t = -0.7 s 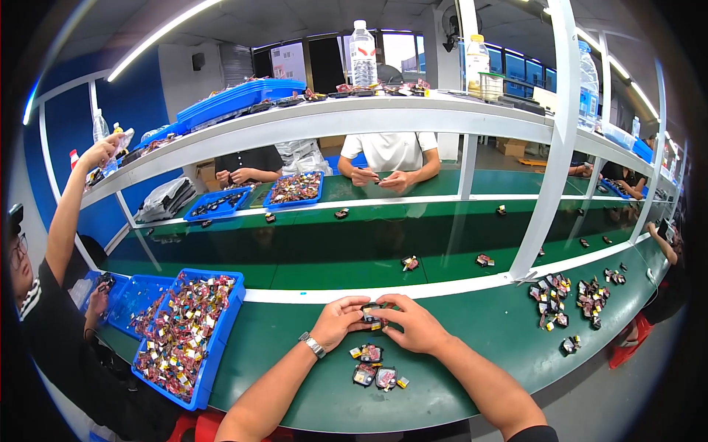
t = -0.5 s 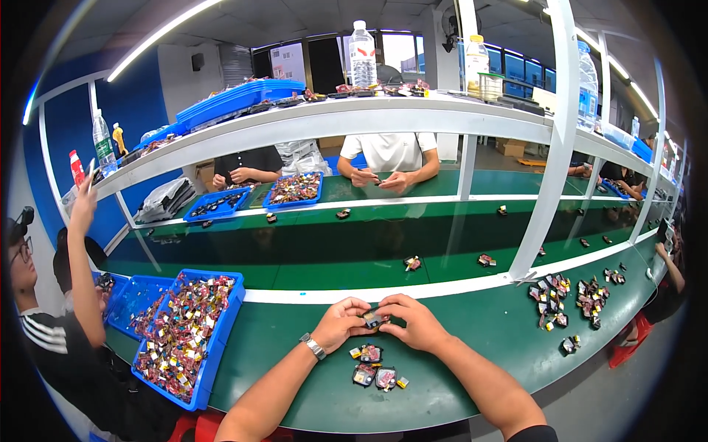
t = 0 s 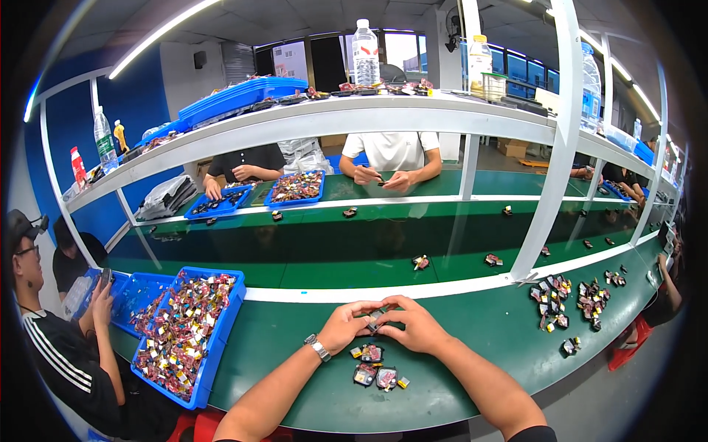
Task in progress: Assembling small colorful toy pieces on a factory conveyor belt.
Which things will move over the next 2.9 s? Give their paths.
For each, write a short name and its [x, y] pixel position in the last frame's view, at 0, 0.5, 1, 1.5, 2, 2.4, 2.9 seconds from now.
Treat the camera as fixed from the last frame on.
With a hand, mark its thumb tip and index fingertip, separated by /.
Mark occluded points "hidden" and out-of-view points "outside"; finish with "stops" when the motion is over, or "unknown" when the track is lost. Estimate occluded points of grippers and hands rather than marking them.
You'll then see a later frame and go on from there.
left hand: [372, 320]/[379, 306] [388, 333]/[397, 318] [397, 336]/[403, 329] [378, 324]/[384, 313] [374, 318]/[379, 303] [374, 322]/[379, 309] [373, 321]/[382, 309]
right hand: [382, 331]/[380, 323] [404, 312]/[402, 305] [407, 315]/[405, 308] [393, 331]/[387, 327] [385, 336]/[381, 330] [384, 331]/[379, 326] [384, 323]/[382, 320]

